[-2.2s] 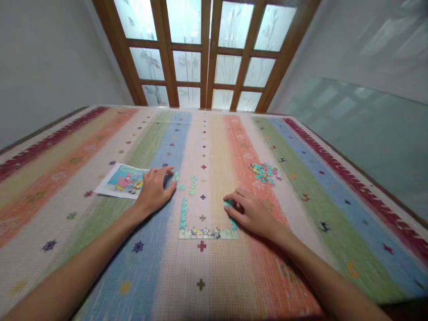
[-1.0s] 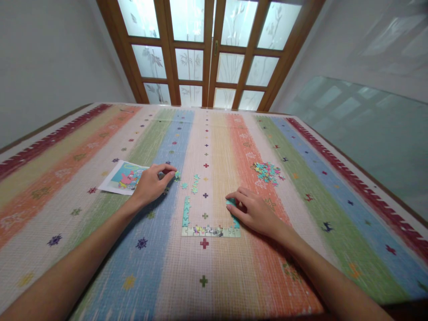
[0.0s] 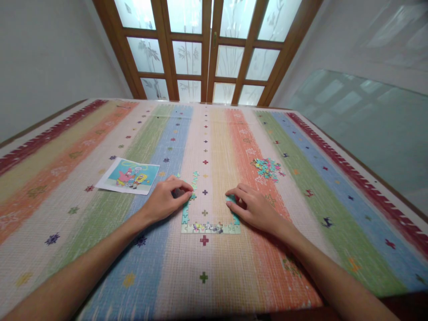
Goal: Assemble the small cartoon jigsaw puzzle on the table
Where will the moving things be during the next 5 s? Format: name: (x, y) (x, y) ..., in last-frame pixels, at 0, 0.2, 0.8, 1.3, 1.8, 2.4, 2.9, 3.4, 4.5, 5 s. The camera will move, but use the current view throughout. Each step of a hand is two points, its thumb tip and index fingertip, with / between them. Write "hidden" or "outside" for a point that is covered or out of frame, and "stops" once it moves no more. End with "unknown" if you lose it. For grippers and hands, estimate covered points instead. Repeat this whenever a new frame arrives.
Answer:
turquoise puzzle piece: (179, 177) (179, 177) (179, 177) (179, 177) (179, 177) (179, 177) (179, 177) hidden (178, 179) (198, 196)
left hand: (190, 193)/(192, 194) (190, 191)/(191, 191) (181, 199)/(192, 201) (181, 198)/(191, 196) (185, 201)/(187, 198) (186, 203)/(186, 199) (184, 192)/(185, 192) (190, 188)/(191, 189) (176, 180)/(173, 181) (196, 199)/(202, 197)

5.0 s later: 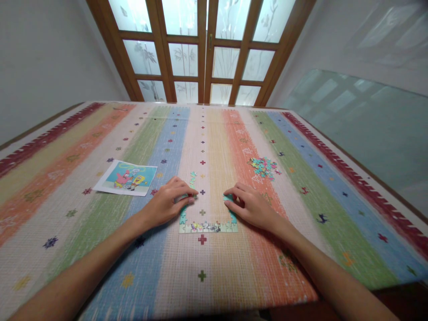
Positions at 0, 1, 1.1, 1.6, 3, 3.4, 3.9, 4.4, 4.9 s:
turquoise puzzle piece: (195, 196) (194, 196) (194, 197) (193, 197) (159, 190) (160, 190) (160, 190) (166, 190) (167, 191)
mint-green puzzle piece: (193, 180) (193, 180) (193, 180) (193, 180) (193, 180) (193, 180) (193, 180) (192, 181) (203, 186)
left hand: (194, 199)/(199, 197) (194, 199)/(196, 196) (193, 199)/(196, 196) (193, 199)/(196, 198) (158, 196)/(165, 190) (157, 194)/(162, 191) (157, 192)/(162, 192) (165, 192)/(167, 191) (166, 192)/(169, 192)
right hand: (228, 202)/(225, 199) (227, 202)/(225, 199) (227, 202)/(226, 199) (228, 202)/(226, 200) (211, 205)/(209, 206) (202, 207)/(198, 207) (202, 203)/(199, 205) (197, 183)/(190, 183) (205, 186)/(207, 187)

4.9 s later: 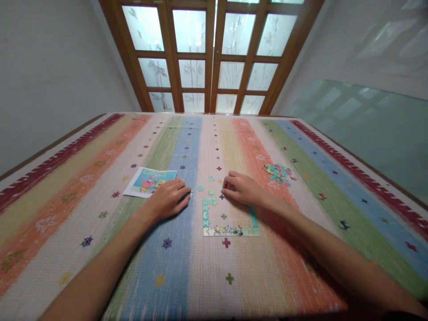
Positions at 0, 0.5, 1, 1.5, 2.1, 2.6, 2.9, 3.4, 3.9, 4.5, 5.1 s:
turquoise puzzle piece: (211, 179) (212, 178) (215, 178) (215, 179) (220, 178) stops
left hand: (189, 195)/(189, 196) (190, 195)/(191, 194) (196, 200)/(199, 197) (207, 213)/(209, 212) (191, 197)/(192, 192) (192, 195)/(191, 193) (193, 194)/(192, 193) stops
right hand: (224, 191)/(226, 192) (217, 180)/(209, 177) (215, 177)/(216, 179) (216, 180)/(213, 179) (222, 176)/(219, 178) (228, 180)/(221, 179) (226, 181)/(220, 178) (219, 183)/(216, 182) (225, 181)/(220, 178) (226, 180)/(222, 178) (225, 180)/(224, 182)

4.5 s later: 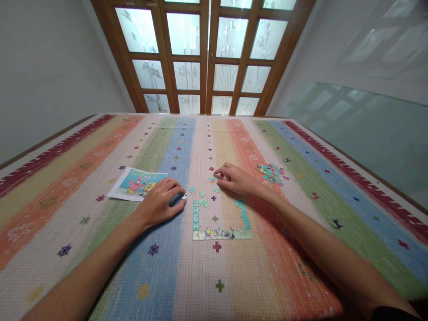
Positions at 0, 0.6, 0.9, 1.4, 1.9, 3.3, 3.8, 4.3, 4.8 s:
turquoise puzzle piece: (184, 196) (185, 196) (184, 196) (188, 197) (194, 201) hidden hidden hidden hidden
turquoise puzzle piece: (212, 180) (212, 180) (211, 181) (211, 181) (214, 182) (225, 189) hidden hidden hidden
pale green puzzle piece: (202, 193) (202, 193) (202, 193) (202, 193) (202, 193) (203, 191) (203, 193) (202, 195) (212, 202)
left hand: (184, 198)/(184, 196) (185, 199)/(185, 196) (185, 199)/(186, 196) (187, 201)/(189, 197) (193, 203)/(197, 199) (198, 190)/(207, 189) (199, 193)/(209, 193) (199, 194)/(202, 194) (209, 202)/(212, 203)
right hand: (218, 181)/(215, 179) (218, 181)/(216, 183) (214, 182)/(214, 182) (216, 181)/(216, 181) (218, 182)/(216, 182) (229, 190)/(227, 192) (215, 214)/(213, 209) (216, 212)/(217, 210) (220, 210)/(220, 210)

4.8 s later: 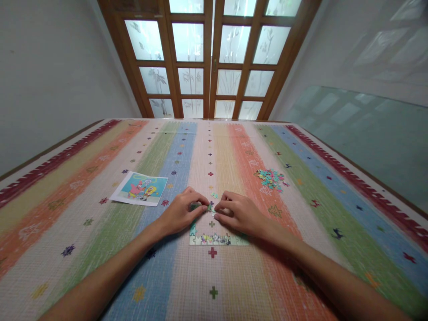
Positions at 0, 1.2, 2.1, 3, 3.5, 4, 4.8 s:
left hand: (206, 208)/(209, 208) (203, 217)/(210, 212) stops
right hand: (217, 216)/(217, 216) (222, 211)/(223, 212) (221, 213)/(223, 213) (219, 211)/(217, 210) (217, 211)/(215, 209) (217, 211)/(213, 212) (225, 203)/(227, 203)

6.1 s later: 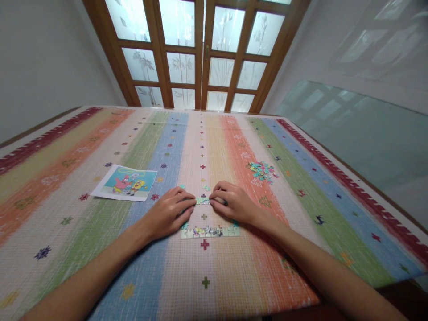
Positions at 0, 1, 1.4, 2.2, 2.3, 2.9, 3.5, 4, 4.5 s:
mint-green puzzle piece: (207, 188) (214, 188) (214, 189) (214, 192) (214, 192) (215, 193) (217, 198) stops
left hand: (193, 209)/(200, 207) (178, 191)/(180, 189) stops
right hand: (212, 201)/(210, 203) (218, 191)/(212, 190) (220, 191)/(213, 189) (219, 195)/(217, 194) (219, 195)/(218, 195) (218, 194)/(219, 195) (219, 201)/(217, 202) stops

